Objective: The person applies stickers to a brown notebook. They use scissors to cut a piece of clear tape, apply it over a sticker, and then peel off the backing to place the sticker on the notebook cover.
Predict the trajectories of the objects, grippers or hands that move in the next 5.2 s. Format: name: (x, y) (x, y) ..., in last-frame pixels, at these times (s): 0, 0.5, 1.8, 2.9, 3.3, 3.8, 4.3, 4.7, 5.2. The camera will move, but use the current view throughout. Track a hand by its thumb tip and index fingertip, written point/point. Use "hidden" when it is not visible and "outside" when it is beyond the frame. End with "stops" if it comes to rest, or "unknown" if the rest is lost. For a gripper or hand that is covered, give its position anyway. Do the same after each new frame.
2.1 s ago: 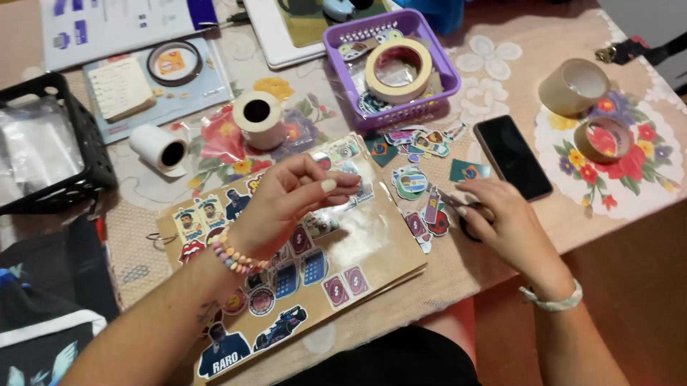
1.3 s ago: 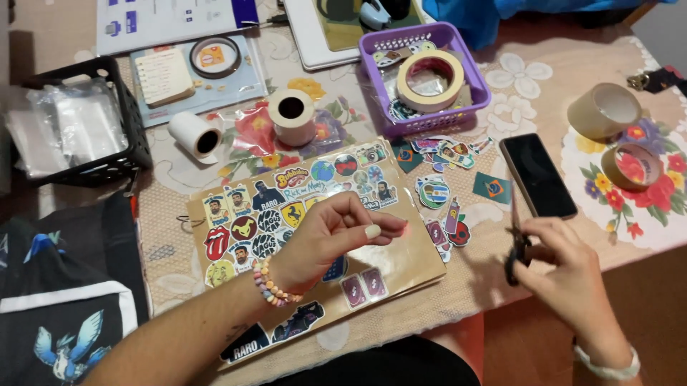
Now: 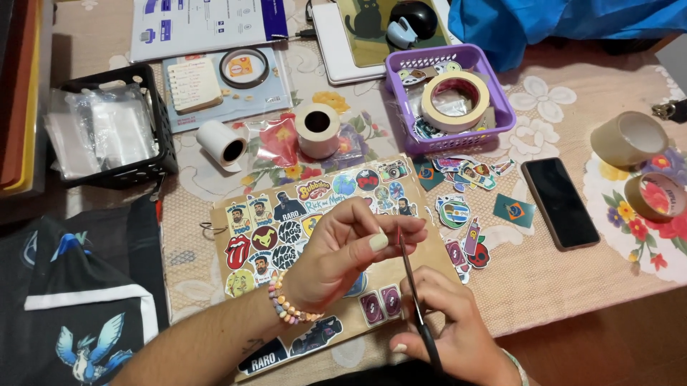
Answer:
black-handled scissors: (416, 302) (416, 297) (498, 255) stops
small piece of clear tape: (406, 237) (406, 236) (385, 205) (401, 246) (404, 236) (397, 245) (403, 251) (403, 259) (403, 266)
strip of clear tape: hidden hidden (333, 136) hidden hidden hidden (409, 385) outside hidden
left hand: (384, 242)/(373, 241) (381, 244)/(372, 241) (370, 238)/(327, 148) (386, 298)/(396, 385) (400, 251)/(386, 285) (391, 244)/(396, 382) (391, 250)/outside (388, 292)/(407, 385) (405, 334)/(409, 302)
right hand: (392, 344)/(410, 321) (392, 333)/(411, 316) (395, 208)/(394, 199) (417, 237)/(422, 254) (464, 236)/(417, 228) (449, 262)/(402, 246) (462, 273)/(414, 245) (450, 282)/(411, 258) (432, 266)/(413, 254)

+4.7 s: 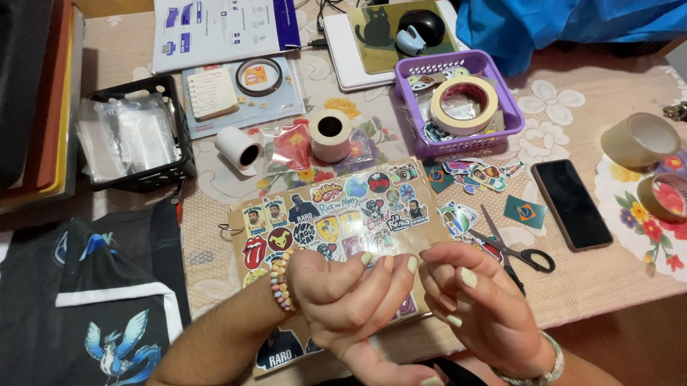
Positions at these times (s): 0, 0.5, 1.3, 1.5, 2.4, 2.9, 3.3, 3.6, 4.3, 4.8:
small piece of clear tape: (418, 254) (417, 261) (422, 260) (420, 254) (424, 258) (423, 254) (427, 250) (433, 237) (434, 242) (427, 247)
strip of clear tape: (438, 376) hidden hidden hidden hidden (443, 381) (417, 324) hidden hidden hidden
left hand: (404, 285)/(424, 372) (422, 323)/(424, 294) (421, 277)/(429, 365) (418, 269)/(427, 357) (400, 247)/outside (404, 251)/(431, 383) (416, 305)/(401, 302) (417, 263)/(421, 250) (426, 242)/(400, 201) (419, 252)/(395, 147)
right hand: (463, 276)/(424, 255) (445, 262)/(426, 251) (442, 260)/(432, 259) (446, 252)/(426, 243) (437, 255)/(436, 258) (442, 249)/(434, 256) (442, 248)/(435, 247) (446, 237)/(442, 240) (443, 239)/(445, 242) (438, 259)/(437, 246)

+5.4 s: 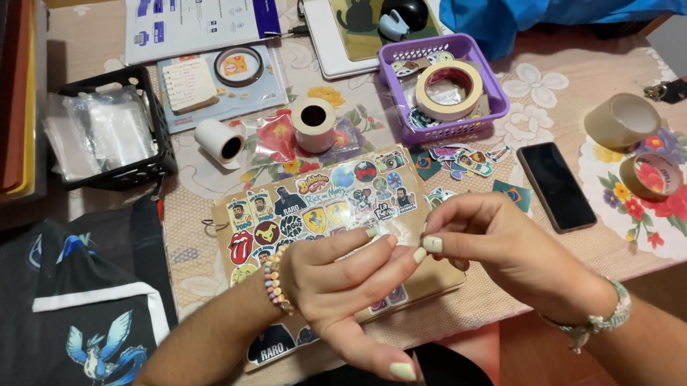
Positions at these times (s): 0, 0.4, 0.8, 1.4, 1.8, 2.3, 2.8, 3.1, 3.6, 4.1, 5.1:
small piece of clear tape: (421, 246) (415, 243) (418, 238) (424, 237) (424, 242) (424, 247) (420, 247) (420, 264) (430, 279) (420, 262) (418, 252)
strip of clear tape: (416, 370) (416, 356) (425, 330) (426, 338) (426, 343) (431, 302) (431, 356) (420, 373) (365, 135) (401, 158) hidden
left hand: (410, 352)/(408, 364) (410, 326)/(408, 327) (420, 309)/(413, 307) (412, 247)/(383, 209) (420, 323)/(420, 324) (421, 288)/(414, 294) (419, 329)/(421, 330) (416, 365)/(411, 353) (419, 293)/(358, 146) (410, 249)/(400, 165) (413, 247)/(386, 153)
right hand: (426, 244)/(425, 239) (426, 249)/(428, 242) (431, 246)/(431, 239) (433, 243)/(435, 244) (428, 247)/(429, 245) (434, 251)/(434, 247) (444, 240)/(448, 199) (438, 273)/(436, 260) (471, 296)/(455, 272) (458, 330)/(445, 279) (435, 262)/(427, 255)

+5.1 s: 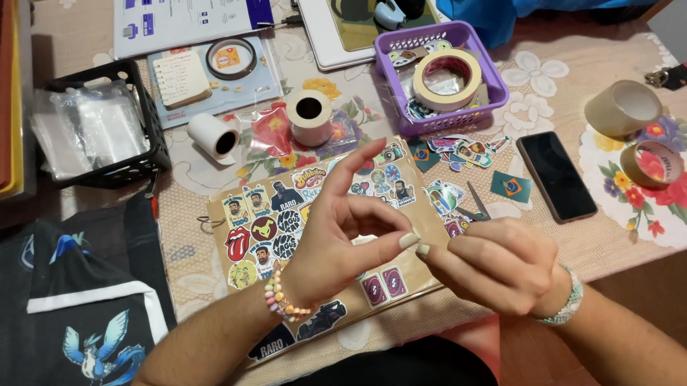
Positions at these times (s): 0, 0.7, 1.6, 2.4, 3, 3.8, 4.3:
small piece of clear tape: (416, 244) (427, 251) (431, 253) hidden hidden hidden hidden
strip of clear tape: hidden hidden hidden hidden (279, 59) (294, 69) (297, 71)
left hand: (412, 239)/(383, 144) (412, 252)/(367, 145) (417, 251)/(381, 157) (398, 229)/(394, 157) (289, 163)/(267, 83) (314, 169)/(289, 87) (316, 169)/(291, 86)
right hand: (435, 254)/(426, 247) (448, 276)/(448, 214) (428, 273)/(440, 240) (529, 231)/(539, 189) (474, 240)/(491, 201) (480, 238)/(494, 206) (479, 241)/(500, 206)

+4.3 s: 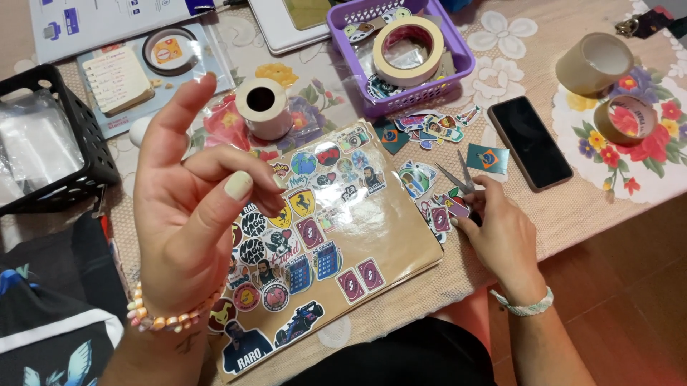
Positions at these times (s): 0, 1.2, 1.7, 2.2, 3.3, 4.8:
purple lighter-shaped sticker: (458, 209) (461, 171) (407, 277) (407, 277) (381, 182) (391, 158)
strip of clear tape: (201, 66) (351, 128) hidden hidden hidden hidden
left hand: (240, 181)/(205, 84) (370, 241)/(345, 142) (395, 354)/(392, 360) (403, 381)/(391, 302) (364, 186)/(305, 100) (369, 193)/(379, 145)
right hand: (457, 220)/(475, 182) (467, 184)/(487, 149) (438, 279)/(454, 274) (421, 277)/(418, 267) (393, 192)/(399, 184) (395, 166)/(395, 145)

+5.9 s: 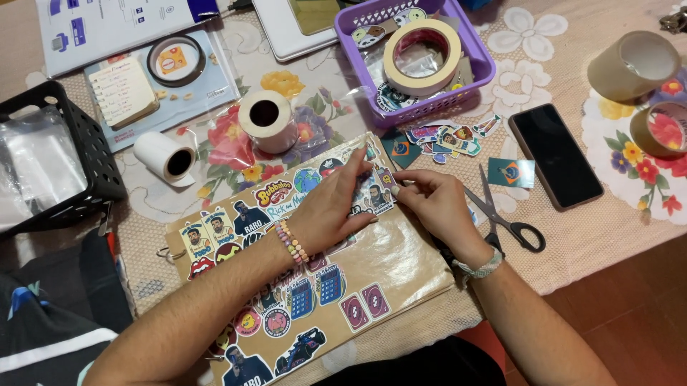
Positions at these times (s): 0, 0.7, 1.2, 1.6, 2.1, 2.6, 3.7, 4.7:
strip of clear tape: hidden hidden hidden hidden hidden hidden (392, 206) (326, 313)
left hand: (374, 215)/(363, 147) (372, 215)/(354, 144) (373, 211)/(364, 149) (372, 213)/(366, 152) (374, 213)/(368, 154) (340, 227)/(361, 172) (330, 297)/(316, 184) (297, 369)/(310, 348)
right hand: (399, 191)/(394, 176) (392, 189)/(390, 174) (391, 188)/(387, 175) (389, 191)/(382, 177) (394, 187)/(394, 170) (402, 184)/(391, 170) (399, 211)/(403, 211) (343, 302)/(349, 304)

